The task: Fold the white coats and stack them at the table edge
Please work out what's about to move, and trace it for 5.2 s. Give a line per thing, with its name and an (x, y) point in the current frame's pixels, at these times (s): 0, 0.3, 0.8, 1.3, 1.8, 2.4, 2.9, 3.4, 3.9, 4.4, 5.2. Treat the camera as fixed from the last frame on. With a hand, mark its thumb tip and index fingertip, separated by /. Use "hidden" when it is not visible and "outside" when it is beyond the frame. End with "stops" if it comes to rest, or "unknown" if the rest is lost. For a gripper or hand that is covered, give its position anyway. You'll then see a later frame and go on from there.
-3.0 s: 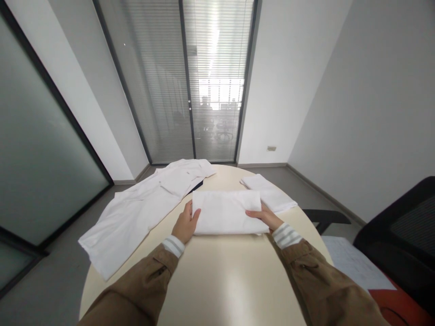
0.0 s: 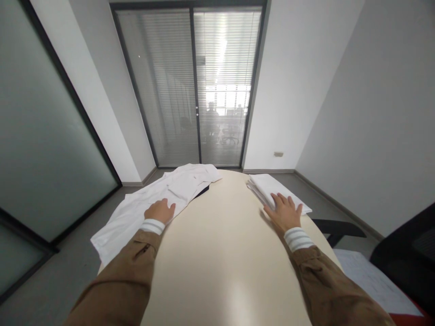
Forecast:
long-sleeved white coat: (154, 203) (154, 203) (157, 200) (158, 197) (196, 219) (209, 227) (212, 222) (219, 223) (220, 229) (218, 229) (214, 217)
left hand: (173, 202)/(167, 202) (157, 191)/(148, 183) (153, 189)/(155, 186) (189, 200)/(193, 200) (227, 240)/(224, 211) (230, 242)/(236, 231) (207, 211)/(197, 201) (215, 210)/(215, 209) (220, 215)/(220, 213) (214, 208)/(220, 209) (180, 199)/(178, 192)

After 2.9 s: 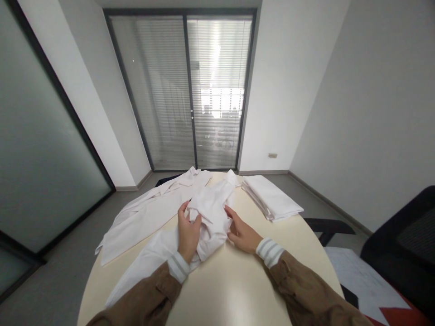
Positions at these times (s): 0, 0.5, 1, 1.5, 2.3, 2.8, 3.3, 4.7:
long-sleeved white coat: (203, 225) (211, 225) (211, 232) (208, 232) (204, 219) (205, 226) (210, 226) (214, 253)
left hand: (201, 214)/(191, 204) (208, 213)/(208, 212) (213, 218)/(213, 215) (207, 211)/(214, 212) (174, 203)/(172, 196) (174, 209)/(174, 207) (168, 208)/(168, 206) (184, 207)/(187, 208)
right hand: (227, 232)/(225, 208) (225, 224)/(223, 211) (223, 215)/(217, 211) (228, 210)/(226, 208) (240, 202)/(240, 205) (238, 215)/(234, 206) (244, 213)/(244, 207) (242, 213)/(244, 208)

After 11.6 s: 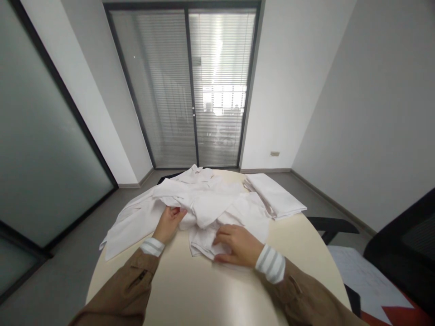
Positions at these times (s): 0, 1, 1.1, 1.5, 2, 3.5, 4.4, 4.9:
long-sleeved white coat: (217, 214) (215, 234) (213, 236) (207, 246) (209, 246) (210, 232) (209, 238) (211, 243)
left hand: (187, 210)/(181, 198) (174, 211)/(169, 203) (168, 213)/(168, 204) (154, 224)/(150, 219) (160, 212)/(153, 208) (178, 182)/(179, 172) (171, 205)/(167, 187) unknown
right hand: (216, 259)/(214, 245) (224, 299)/(206, 235) (228, 304)/(211, 235) outside/(216, 275) (247, 287)/(237, 235) (243, 184)/(239, 176) (217, 233)/(218, 204) (177, 315)/(169, 300)

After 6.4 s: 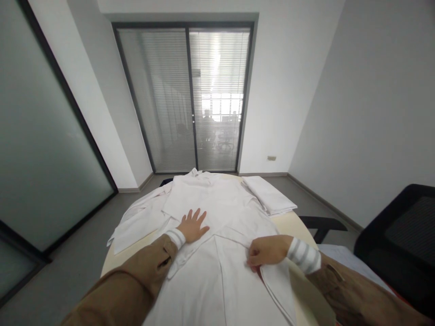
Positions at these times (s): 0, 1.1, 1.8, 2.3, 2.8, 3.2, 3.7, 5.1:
left hand: (209, 228)/(205, 213) (196, 218)/(192, 209) (169, 214)/(166, 203) (164, 206)/(164, 205) (164, 206)/(165, 203) (164, 197)/(166, 195) (167, 197)/(167, 199) (169, 188)/(170, 188)
right hand: (249, 266)/(258, 274) (243, 216)/(248, 218) (244, 210)/(247, 212) (243, 210)/(244, 212) (245, 212)/(247, 215) (245, 213)/(247, 216) (247, 218)/(249, 221) (246, 213)/(251, 220)

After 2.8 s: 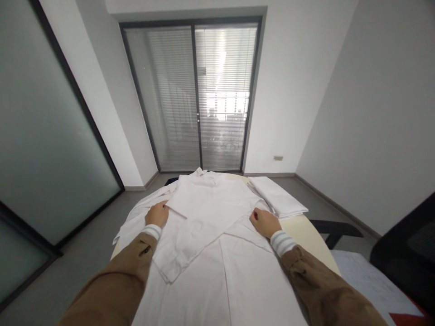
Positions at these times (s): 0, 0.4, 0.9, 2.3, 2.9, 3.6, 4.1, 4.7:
left hand: (169, 206)/(169, 203) (168, 197)/(171, 195) (172, 197)/(172, 199) (174, 188)/(175, 188) (207, 222)/(207, 208) (209, 240)/(213, 226) (219, 237)/(222, 220) (214, 209)/(214, 200)
right hand: (252, 215)/(254, 218) (252, 216)/(254, 219) (254, 221)/(256, 224) (253, 216)/(259, 223) (251, 218)/(254, 220) (255, 223)/(260, 222) (246, 217)/(247, 206) (225, 199)/(228, 197)

